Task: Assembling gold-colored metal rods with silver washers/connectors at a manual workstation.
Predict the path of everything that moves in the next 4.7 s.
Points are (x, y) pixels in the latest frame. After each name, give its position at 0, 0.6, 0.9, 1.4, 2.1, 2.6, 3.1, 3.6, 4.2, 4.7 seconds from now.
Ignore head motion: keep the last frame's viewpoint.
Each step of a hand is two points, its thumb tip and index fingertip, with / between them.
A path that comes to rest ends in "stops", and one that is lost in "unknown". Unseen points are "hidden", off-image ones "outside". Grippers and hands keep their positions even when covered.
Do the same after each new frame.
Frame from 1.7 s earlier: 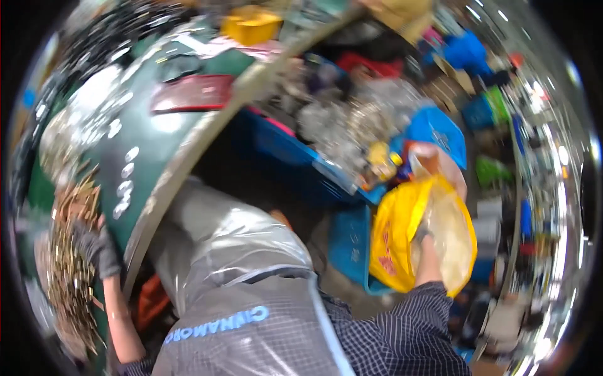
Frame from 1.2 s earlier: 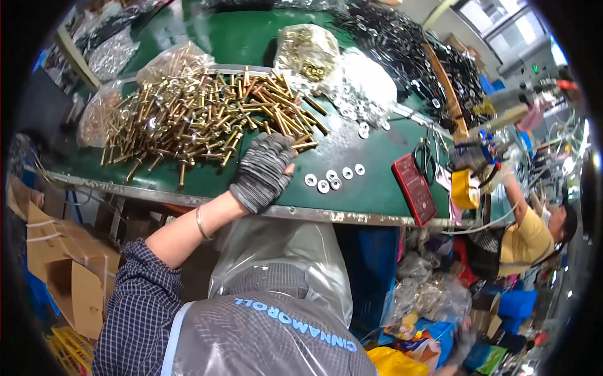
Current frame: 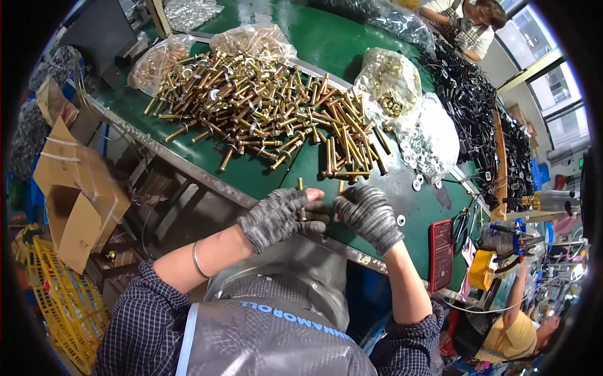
bunch of gold bolts: (301, 199) (310, 176) (307, 178) (323, 160) (330, 172) (341, 221) (331, 206) (339, 225) (332, 223) (330, 200)
silver washer: (400, 220) (400, 220) (400, 220) (400, 220) (400, 220) (400, 220) (401, 220) (374, 215) (319, 207) (312, 188)
left hand: (311, 191)/(321, 196) (316, 180)/(324, 177) (312, 180)/(318, 176) (329, 170)/(325, 164) (341, 180)/(342, 190) (340, 245)/(345, 243) (337, 223)/(345, 210) (335, 240)/(343, 232) (323, 222)/(333, 219) (331, 208)/(341, 213)
right hand: (334, 195)/(344, 201) (330, 165)/(344, 168) (344, 163)/(354, 166) (357, 157)/(362, 161) (340, 190)/(347, 184) (330, 217)/(340, 204) (401, 222)/(406, 213) (371, 205)/(371, 196) (334, 188)/(333, 181) (371, 88)/(369, 80)

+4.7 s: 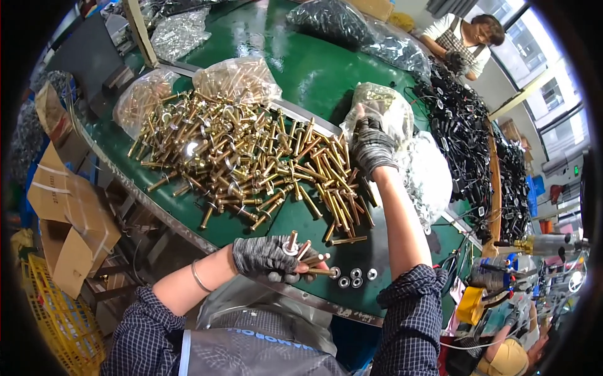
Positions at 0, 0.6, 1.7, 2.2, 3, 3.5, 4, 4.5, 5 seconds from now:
silver washer: (290, 248) (292, 245) (304, 250) (306, 259) (302, 261) stops
left hand: (309, 270)/(321, 269) (312, 266)/(323, 265) (316, 271)/(319, 271) (315, 277)/(307, 278) (318, 275)/(320, 271) (310, 279)/(318, 266) (311, 277)/(320, 273) (313, 274)/(318, 263) (313, 273)/(316, 269)
right hand: (359, 129)/(357, 119) (362, 169)/(366, 160) (374, 233)/(375, 226) (323, 270)/(329, 253) (405, 229)/(411, 227) (325, 259)/(324, 252) (387, 215)/(389, 208) (330, 263)/(329, 250) (325, 264)/(331, 251)

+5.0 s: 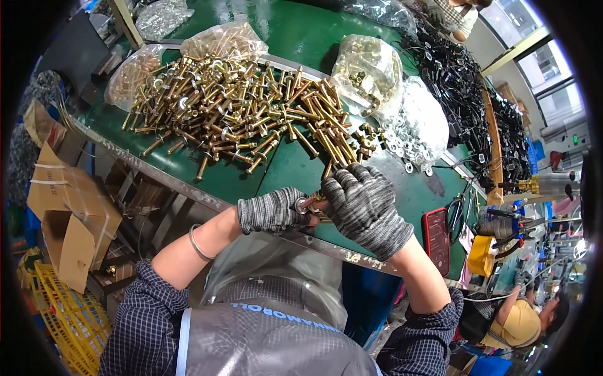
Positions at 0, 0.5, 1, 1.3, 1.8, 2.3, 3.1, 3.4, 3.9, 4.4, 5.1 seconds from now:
bunch of gold bolts: (316, 205) (314, 204) (314, 204) (314, 203) (314, 201) (314, 198) (315, 198) (317, 196) (316, 193) (317, 197) (322, 194)
silver washer: (301, 205) (301, 204) (301, 206) (301, 205) (295, 199) (294, 195) (295, 195) (297, 195) stops
silver washer: hidden hidden hidden hidden (340, 209) (339, 195) (317, 199) (320, 199) (320, 197) hidden hidden
left hand: (316, 218)/(319, 217) (308, 226)/(313, 219) (310, 223)/(313, 220) (310, 222)/(312, 219) (313, 220)/(318, 219) (307, 222)/(312, 214) (309, 217)/(319, 205) (303, 228)/(318, 204) (307, 221)/(328, 206) (309, 223)/(329, 211) (324, 209)/(322, 210)
right hand: (326, 202)/(331, 187) (330, 206)/(330, 185) (328, 208)/(330, 190) (325, 204)/(330, 187) (346, 211)/(349, 197) (343, 196)/(342, 189) (346, 169)/(351, 165) (371, 159)/(375, 154) (337, 202)/(337, 187) (338, 208)/(340, 189) (380, 211)/(385, 202)

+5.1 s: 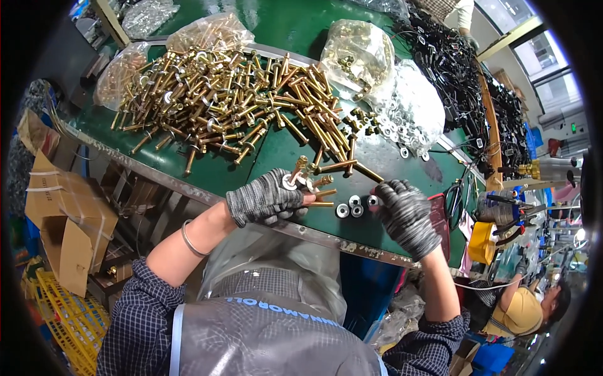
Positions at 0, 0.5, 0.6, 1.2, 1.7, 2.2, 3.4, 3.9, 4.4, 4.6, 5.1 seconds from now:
bunch of gold bolts: (313, 183) (309, 186) (309, 186) (299, 184) (300, 169) (301, 174) (300, 173) (292, 166) (288, 164) stops
silver washer: (289, 182) (287, 183) (286, 184) (277, 183) (278, 174) (280, 179) (278, 177) (271, 173) (269, 174) (268, 171) (270, 169)
silver washer: (373, 201) (373, 204) (369, 205) (313, 196) (309, 179) (313, 184) (309, 182) (301, 174) (297, 170) (297, 167) (299, 165)
silver washer: hidden hidden hidden hidden (298, 172) hidden (298, 177) (290, 170) (286, 168) (285, 164) hidden
silver washer: (357, 211) (357, 211) (357, 211) (357, 211) (357, 211) hidden (357, 211) (341, 194) (322, 174) (314, 165) (308, 172)
gold hex nut: (302, 161) (297, 162) (296, 162) (282, 160) (280, 149) (285, 155) (282, 153) (267, 148) stops
left hand: (315, 199)/(314, 200) (311, 205)/(313, 202) (309, 204)/(312, 202) (298, 204)/(305, 195) (307, 186)/(307, 194) (308, 188)/(312, 191) (307, 190)/(308, 195) (303, 186)/(306, 181) (299, 183)/(305, 180) (301, 180)/(305, 177) (302, 174)/(306, 174)
right hand: (376, 199)/(379, 189) (376, 207)/(381, 196) (369, 207)/(375, 197) (322, 193)/(327, 184) (355, 135)/(351, 122) (335, 174)/(330, 163) (359, 206)/(365, 194) (333, 171)/(339, 167) (314, 182)/(322, 171) (316, 176)/(323, 168) (357, 136)/(354, 129)

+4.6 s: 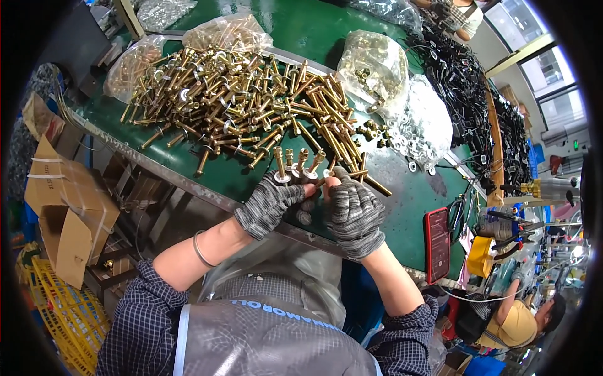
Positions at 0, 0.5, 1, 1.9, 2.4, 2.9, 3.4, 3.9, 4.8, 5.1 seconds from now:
bunch of gold bolts: (301, 168) (304, 166) (313, 180) (292, 170) hidden hidden hidden hidden hidden hidden
bunch of gold bolts: hidden hidden hidden hidden hidden (315, 175) (301, 171) (310, 170) (326, 197) (330, 220)
silver washer: (310, 174) (312, 172) (318, 189) hidden hidden hidden hidden hidden hidden hidden
gold hex nut: (278, 151) (280, 151) (295, 160) hidden hidden hidden hidden hidden hidden hidden
left hand: (314, 188)/(317, 184) (316, 182)/(319, 182) (320, 200)/(320, 196) (287, 182)/(297, 188) (159, 66)/(151, 51) (323, 188)/(325, 206) (305, 188)/(312, 193) (315, 181)/(322, 187) (333, 216)/(336, 214) (329, 245)/(337, 236)
right hand: (329, 184)/(337, 177) (368, 147)/(365, 140) (346, 197)/(345, 189) (365, 192)/(368, 188) (376, 185)/(377, 176) (359, 180)/(353, 171) (343, 152)/(348, 146) (323, 190)/(330, 178) (343, 194)/(347, 191) (324, 218)/(332, 206)

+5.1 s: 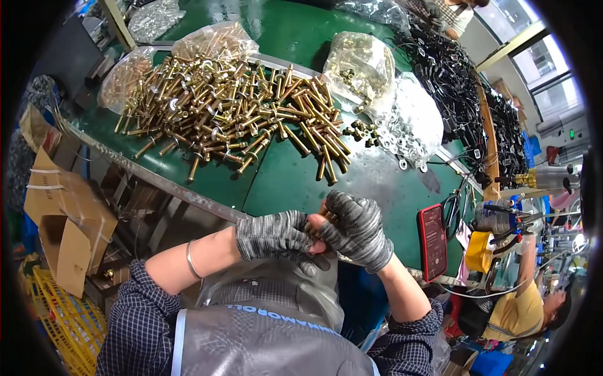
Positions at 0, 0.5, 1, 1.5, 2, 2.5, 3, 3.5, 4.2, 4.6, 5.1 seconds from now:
bunch of gold bolts: (320, 221) (313, 186) (313, 188) (323, 202) (317, 191) (325, 202) (329, 213) (329, 219) (329, 220) (323, 203) (323, 206)
left hand: (321, 246)/(329, 238) (314, 201)/(324, 187) (313, 202)/(326, 197) (324, 215)/(325, 213) (319, 220)/(324, 210) (329, 210)/(330, 211) (330, 226)/(321, 227) (329, 226)/(310, 230) (329, 227)/(308, 229) (324, 216)/(328, 214) (324, 215)/(325, 217)
right hand: (314, 219)/(322, 208) (370, 164)/(389, 138) (383, 174)/(388, 158) (344, 173)/(344, 164) (325, 194)/(318, 178) (364, 154)/(367, 148) (344, 209)/(341, 193) (344, 210)/(347, 196) (344, 203)/(345, 189) (350, 221)/(351, 207) (358, 223)/(362, 212)

